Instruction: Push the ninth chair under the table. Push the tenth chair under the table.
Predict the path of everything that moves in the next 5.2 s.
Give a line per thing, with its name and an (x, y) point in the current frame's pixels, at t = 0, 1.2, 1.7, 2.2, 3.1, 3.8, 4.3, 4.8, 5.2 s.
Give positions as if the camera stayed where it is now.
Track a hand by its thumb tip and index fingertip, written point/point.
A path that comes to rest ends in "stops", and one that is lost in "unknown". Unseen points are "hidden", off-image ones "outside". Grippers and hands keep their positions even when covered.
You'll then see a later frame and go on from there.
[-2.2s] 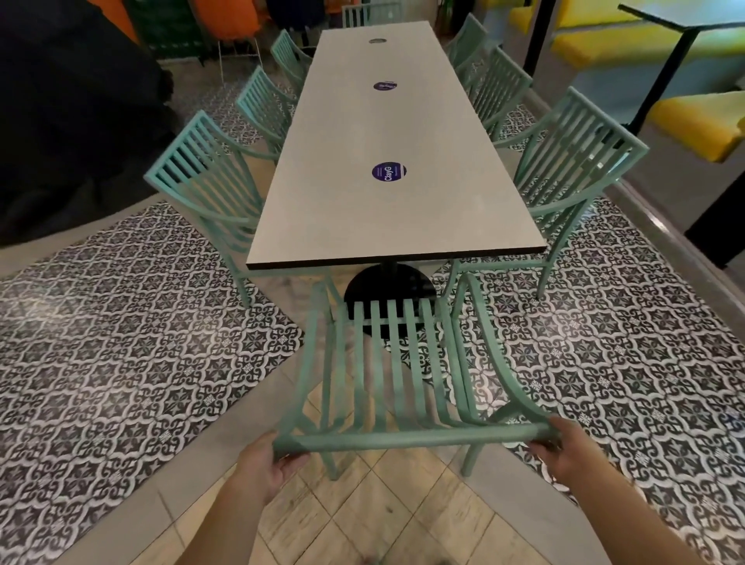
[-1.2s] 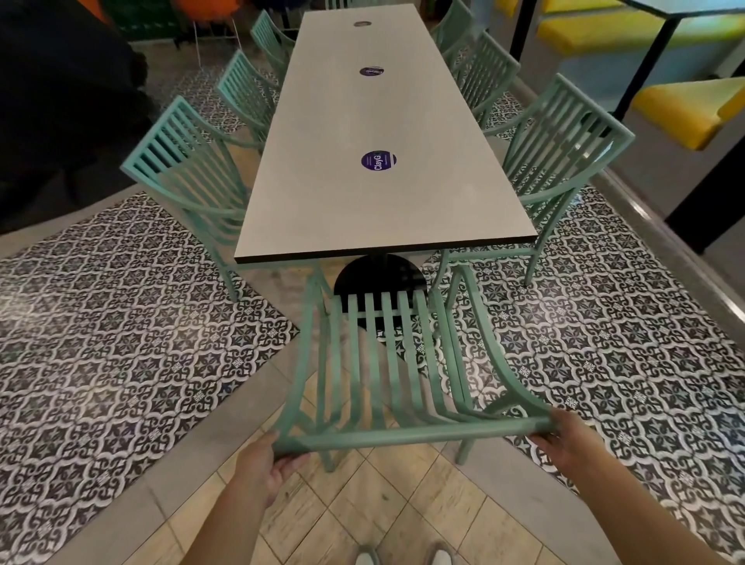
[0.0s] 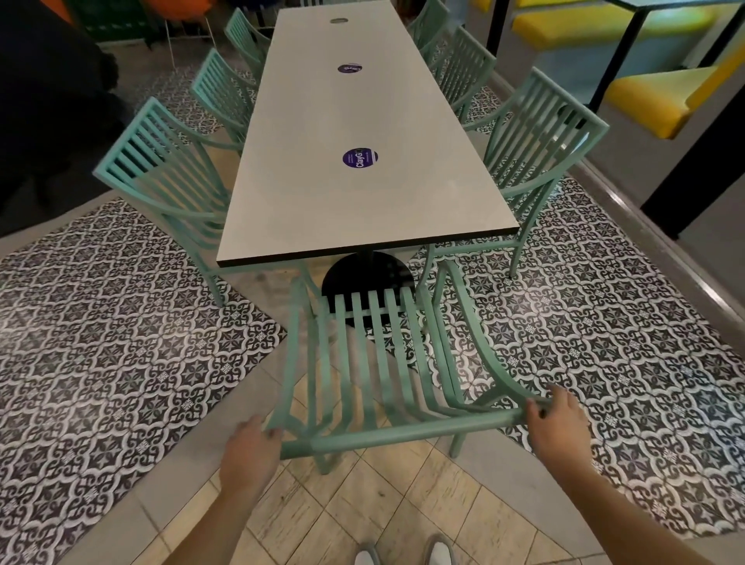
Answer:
mint green slatted armchair: (380, 367) (487, 275) stops
mint green slatted armchair: (524, 163) (524, 163) (524, 163) (524, 163) (524, 163) (524, 163) (524, 163) (526, 149) (527, 143)
left hand: (278, 426)/(267, 431) (700, 238)/(684, 231) (676, 130)/(664, 130) (614, 78)/(598, 79) (580, 105)/(566, 117) (586, 117)/(577, 129) (588, 120)/(581, 128) (605, 146)/(603, 148) (599, 149)/(602, 150)
right hand: (530, 400)/(550, 390) outside (739, 131)/(740, 110) (660, 67)/(650, 53) (562, 82)/(546, 91) (566, 96)/(549, 107) (568, 97)/(549, 103) (537, 91)/(531, 97) (535, 94)/(530, 100)

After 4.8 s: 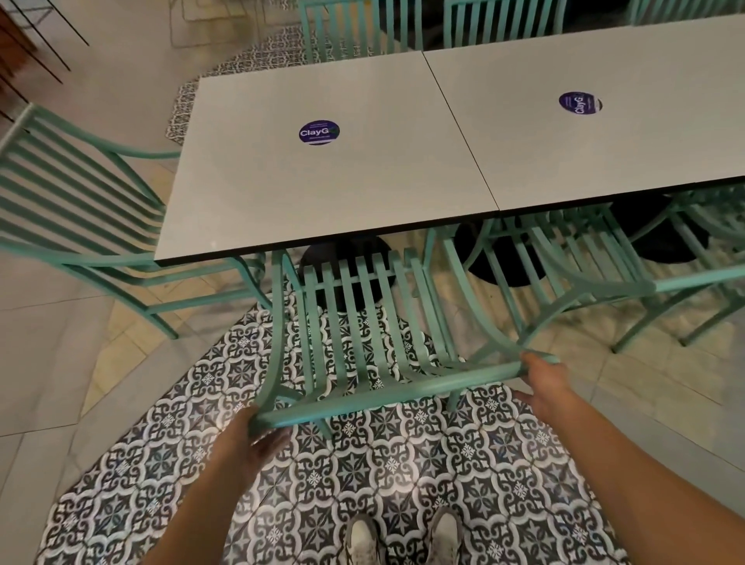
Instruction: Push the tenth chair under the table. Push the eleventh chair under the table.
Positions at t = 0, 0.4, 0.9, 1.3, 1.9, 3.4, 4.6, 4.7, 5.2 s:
mint green slatted armchair: (370, 335) (365, 327) (350, 309) (349, 307) (350, 305) (340, 301) stops
left hand: (263, 412)/(270, 417) (253, 394)/(252, 400) (225, 347)/(225, 358) (221, 340)/(220, 348) (224, 341)/(222, 351) (562, 322)/(556, 299) (726, 279)/(702, 271) (720, 277)/(696, 272) (734, 271)/(710, 272)
right hand: (518, 354)/(524, 356) (503, 347)/(504, 349) (463, 310)/(463, 319) (458, 304)/(455, 307) (465, 303)/(467, 305) outside outside outside outside

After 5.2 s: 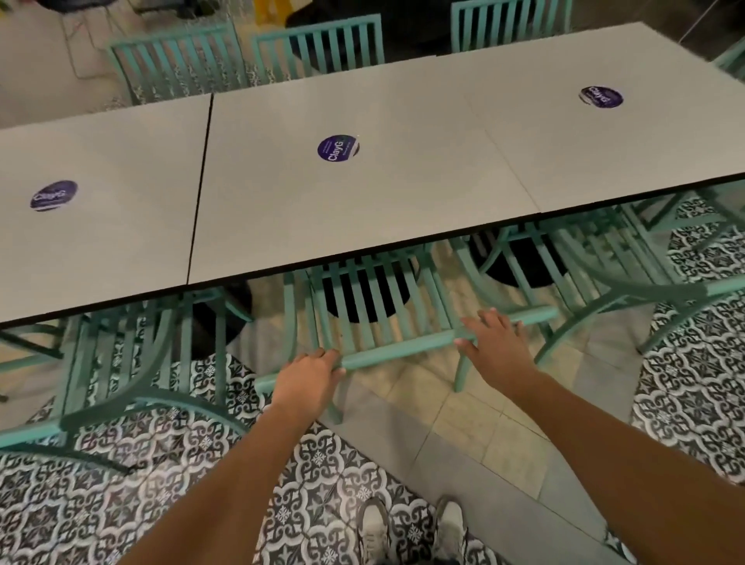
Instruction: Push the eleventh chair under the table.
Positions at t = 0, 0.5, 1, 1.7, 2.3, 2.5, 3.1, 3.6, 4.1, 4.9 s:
left hand: (344, 365)/(339, 361) (582, 332)/(575, 311) outside outside outside outside outside outside outside outside
right hand: (460, 338)/(463, 319) (732, 381)/outside outside outside outside outside outside outside outside outside

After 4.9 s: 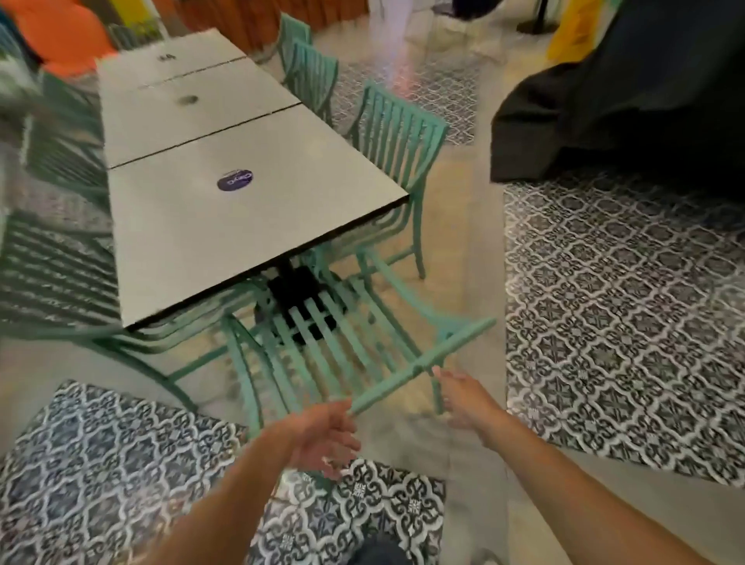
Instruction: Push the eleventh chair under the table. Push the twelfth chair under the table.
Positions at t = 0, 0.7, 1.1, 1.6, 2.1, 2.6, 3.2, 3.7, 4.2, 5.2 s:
mint green slatted armchair: (346, 352) (329, 361) (342, 353) (344, 373) (347, 382) (348, 382) (348, 382) (395, 227) stops
left hand: (351, 403)/(356, 435) (281, 438)/(292, 441) (283, 442)/(290, 441) (284, 469)/(289, 470) (292, 480)/(296, 484) (292, 478)/(298, 483) (290, 479)/(298, 484) (315, 432)/(293, 415) (487, 261)/(463, 250) (489, 90)/(472, 91)
right hand: (428, 362)/(428, 383) (428, 344)/(426, 348) (429, 348)/(433, 342) (439, 366)/(442, 363) (445, 375)/(448, 373) (446, 374)/(451, 372) (446, 373)/(451, 375) (490, 346)/(502, 318) (571, 247)/(564, 230) (535, 75)/(524, 63)

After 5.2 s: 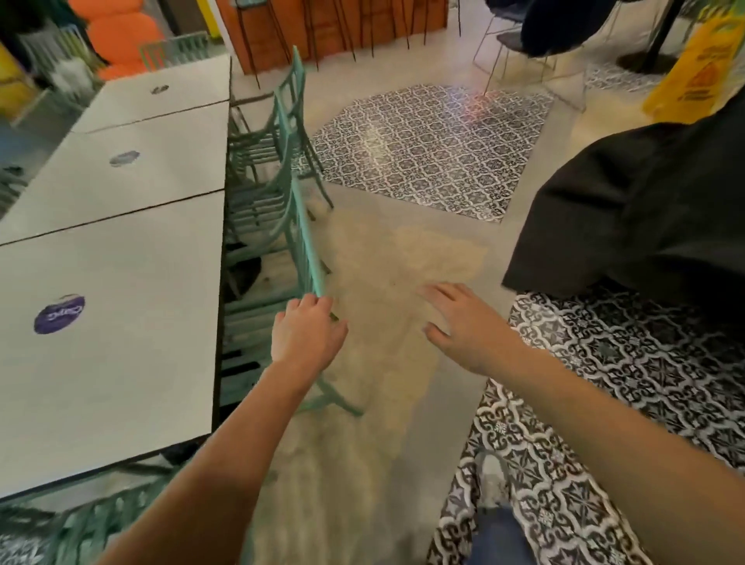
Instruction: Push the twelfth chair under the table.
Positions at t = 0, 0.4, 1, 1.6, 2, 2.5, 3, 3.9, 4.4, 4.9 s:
left hand: (342, 318)/(327, 304) (337, 245)/(320, 239) (307, 228)/(285, 232) (313, 244)/(307, 255) (300, 208)/(283, 220) (307, 116)/(296, 118) (293, 104)/(283, 107) (286, 114)/(284, 121) (287, 113)/(284, 120) (294, 53)/(286, 55)
right hand: (422, 320)/(418, 283) (374, 220)/(358, 203) (313, 200)/(291, 195) (302, 205)/(298, 214) (304, 181)/(288, 182) (334, 95)/(328, 94) (308, 82)/(298, 78) (283, 102)/(279, 109) (286, 94)/(277, 98) (304, 49)/(295, 46)

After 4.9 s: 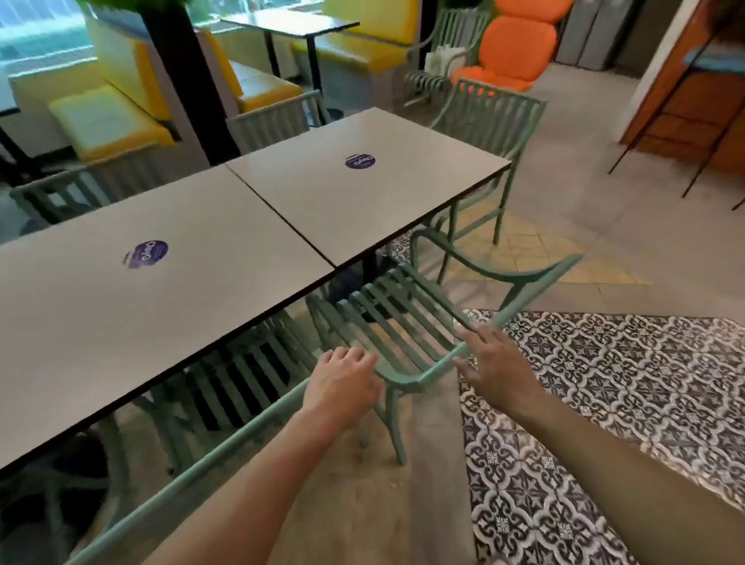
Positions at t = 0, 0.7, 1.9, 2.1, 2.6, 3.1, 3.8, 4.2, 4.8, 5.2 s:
mint green slatted armchair: (425, 315) (425, 315) (425, 315) (425, 315) (455, 298) (451, 306) (425, 293) stops
left hand: (384, 371)/(379, 348) (489, 339)/(469, 331) (530, 298)/(512, 308) (548, 283)/(531, 294) (550, 258)/(531, 276) (487, 309)/(483, 322) (444, 274)/(440, 287) (440, 272)/(435, 286) (443, 272)/(440, 285) (450, 269)/(445, 285)
right hand: (454, 358)/(455, 327) (531, 302)/(519, 279) (557, 276)/(551, 273) (569, 264)/(562, 262) (590, 224)/(584, 218) (587, 222)/(588, 227) (544, 202)/(542, 208) (539, 201)/(537, 210) (539, 201)/(537, 211) (541, 198)/(541, 201)

